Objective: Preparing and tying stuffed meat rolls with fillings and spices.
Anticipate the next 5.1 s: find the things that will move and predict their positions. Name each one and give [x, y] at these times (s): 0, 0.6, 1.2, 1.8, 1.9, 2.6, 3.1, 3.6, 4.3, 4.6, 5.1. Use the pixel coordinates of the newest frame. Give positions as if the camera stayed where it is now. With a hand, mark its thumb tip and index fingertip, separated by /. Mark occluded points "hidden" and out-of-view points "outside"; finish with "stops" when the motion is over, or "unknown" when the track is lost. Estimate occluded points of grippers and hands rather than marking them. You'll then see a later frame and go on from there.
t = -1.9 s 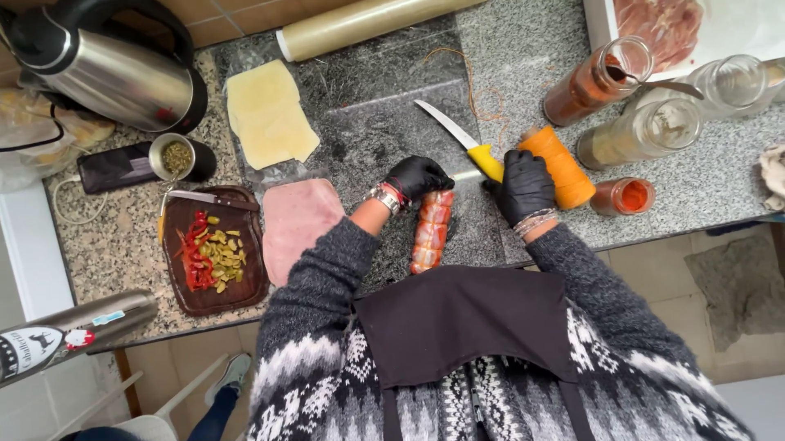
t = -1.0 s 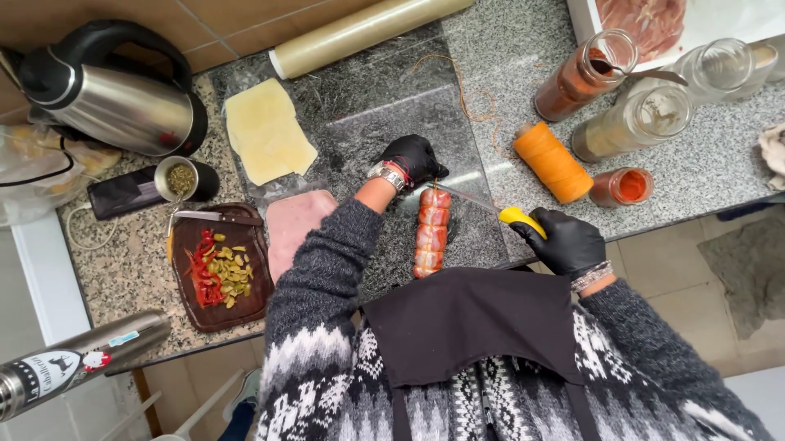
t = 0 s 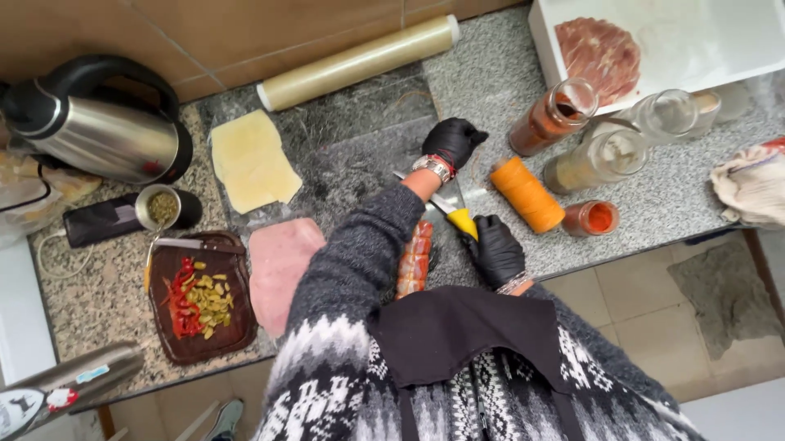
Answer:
yellow-handled knife: [454, 213] [456, 202] [453, 229] stops
tied meat roll: [415, 258] [409, 262] [407, 318] [454, 332] [480, 341] [738, 405] [742, 336] [751, 209] [681, 183] [639, 167] [674, 146]
crumpled whitish cloth: [751, 184] [751, 184] [751, 184] [751, 184] [751, 184] [751, 184] [751, 184] [700, 158] [775, 117] [776, 130] [776, 130]
left hand: [481, 138]/[476, 136] [434, 239]/[396, 204] [403, 317]/[412, 300] [470, 386]/[456, 332] [490, 400]/[479, 343] outside/[699, 384] [750, 355]/[715, 322] [726, 214]/[703, 192] [657, 197]/[668, 196] [639, 178]/[603, 177] [661, 162]/[637, 146]
right hand: [468, 237]/[476, 219] [469, 232]/[482, 214] [397, 290]/[392, 261] [445, 332]/[454, 310] [475, 367]/[488, 326] outside outside/[772, 287] [705, 198]/[717, 164] [762, 167]/[760, 140] [673, 181]/[652, 149] [677, 210]/[655, 176]

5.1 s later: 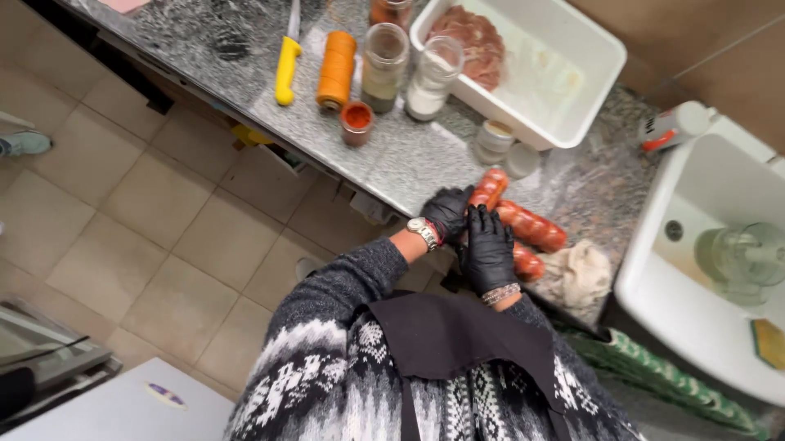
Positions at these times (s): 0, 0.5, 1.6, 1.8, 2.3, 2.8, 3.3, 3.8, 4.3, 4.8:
yellow-handled knife: [291, 47] [291, 47] [291, 47] [291, 47] [291, 47] [306, 38] [299, 63] [358, 210] [421, 187] [444, 159]
orange twine spool: [336, 70] [336, 70] [329, 37] [329, 57] [353, 83] [369, 94] stops
left hand: [472, 209]/[472, 186] [284, 114]/[285, 112] outside outside outside [222, 53]/[240, 55] [226, 108]/[249, 108] [275, 138]/[293, 141] [304, 120]/[307, 117] [308, 99]/[319, 84]
right hand: [448, 254]/[458, 212] [307, 146]/[314, 117] [305, 68]/[340, 59] [297, 83]/[333, 81] [322, 101]/[344, 89] [300, 104]/[319, 100] [288, 118]/[307, 130] [365, 221]/[389, 222] [462, 159]/[464, 159] [452, 130]/[475, 141]

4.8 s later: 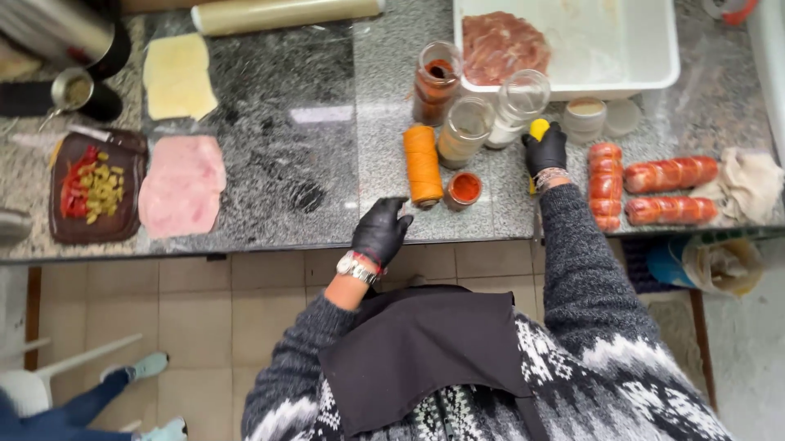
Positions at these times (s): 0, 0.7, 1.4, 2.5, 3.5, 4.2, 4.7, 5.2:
yellow-handled knife: [536, 165] [594, 190] stops
roll of plastic wrap: [287, 12] [287, 12] [287, 12] [287, 12] [287, 12] outside outside [313, 39]
left hand: [409, 219]/[406, 199] [378, 195]/[379, 182] [340, 155]/[341, 145] [372, 56]/[386, 64] [278, 66]/[281, 58] outside [193, 71]/[174, 58] [253, 223]/[239, 217]
right hand: [522, 136]/[548, 127] [435, 173]/[442, 172] [402, 47]/[421, 38] [396, 37]/[404, 46] [436, 39]/[437, 22] outside [470, 4]/[464, 23] [451, 186]/[457, 193]

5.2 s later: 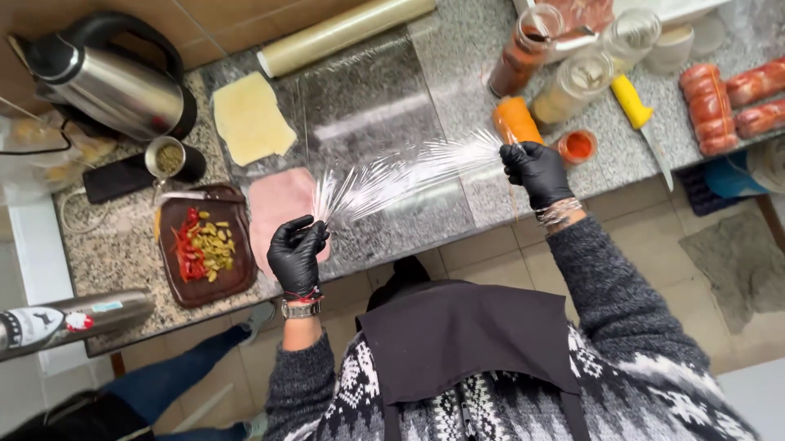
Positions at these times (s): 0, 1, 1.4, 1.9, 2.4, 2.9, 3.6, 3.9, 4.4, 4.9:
roll of plastic wrap: [347, 31] [360, 104] [371, 114] [382, 82] [355, 14] stops
metal spoon: [561, 37] [561, 37] [561, 37] [561, 37] [561, 37] [561, 37] [562, 50] [609, 50] [583, 151] [586, 145]
left hand: [322, 222]/[307, 219] [332, 290]/[320, 296] [409, 240]/[410, 213] [384, 140]/[383, 109] [373, 70]/[366, 35] [384, 67]/[378, 27] [481, 176]/[485, 156] [515, 197]/[509, 174] [549, 179]/[536, 142] [545, 178]/[540, 145]
right hand: [503, 147]/[509, 153] [502, 237]/[516, 240] [416, 242]/[402, 208] [401, 139]/[393, 102] [387, 58]/[388, 18] [410, 80]/[415, 67] [557, 44]/[565, 36] [660, 73]/[667, 39] [597, 147]/[593, 141] [627, 121]/[614, 128]

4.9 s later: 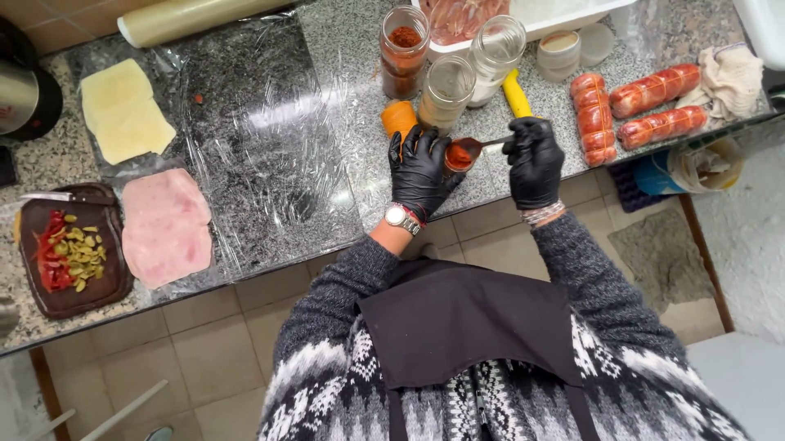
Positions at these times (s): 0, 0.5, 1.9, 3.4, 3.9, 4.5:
metal spoon: [491, 143] [464, 146] [282, 173] [346, 180] [354, 170] [336, 180]
left hand: [456, 176]/[447, 141] [316, 194]/[309, 179] [181, 238]/[185, 228] [183, 230]/[187, 220] [187, 219]/[191, 210] [201, 215]/[208, 204]
right hand: [523, 122]/[512, 128] [497, 134]/[491, 137] [303, 150]/[303, 155] [373, 167]/[367, 168] [384, 156]/[379, 158] [360, 165]/[358, 171]

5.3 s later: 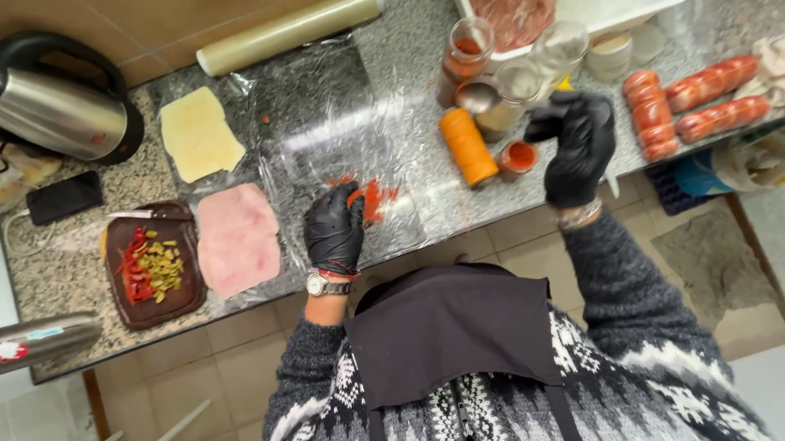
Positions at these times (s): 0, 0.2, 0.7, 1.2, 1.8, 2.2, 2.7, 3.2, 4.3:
metal spoon: [509, 103] [540, 48] [512, 59] [531, 57] [467, 157] [439, 196] [373, 198] [372, 210] [413, 187]
left hand: [361, 197]/[356, 186] [416, 183]/[417, 155] [482, 135]/[470, 94] [457, 143]/[447, 110] [357, 242]/[357, 230] [337, 266]/[328, 242] [290, 275]/[281, 251] [291, 268]/[287, 245] [314, 191]/[314, 171]
right hand: [591, 106]/[556, 97] [593, 42]/[581, 38] [512, 49]/[512, 48] [577, 30]/[573, 32] [509, 137]/[501, 138] [476, 175]/[474, 177] [411, 173]/[408, 180] [412, 177]/[404, 188] [447, 164]/[444, 169]

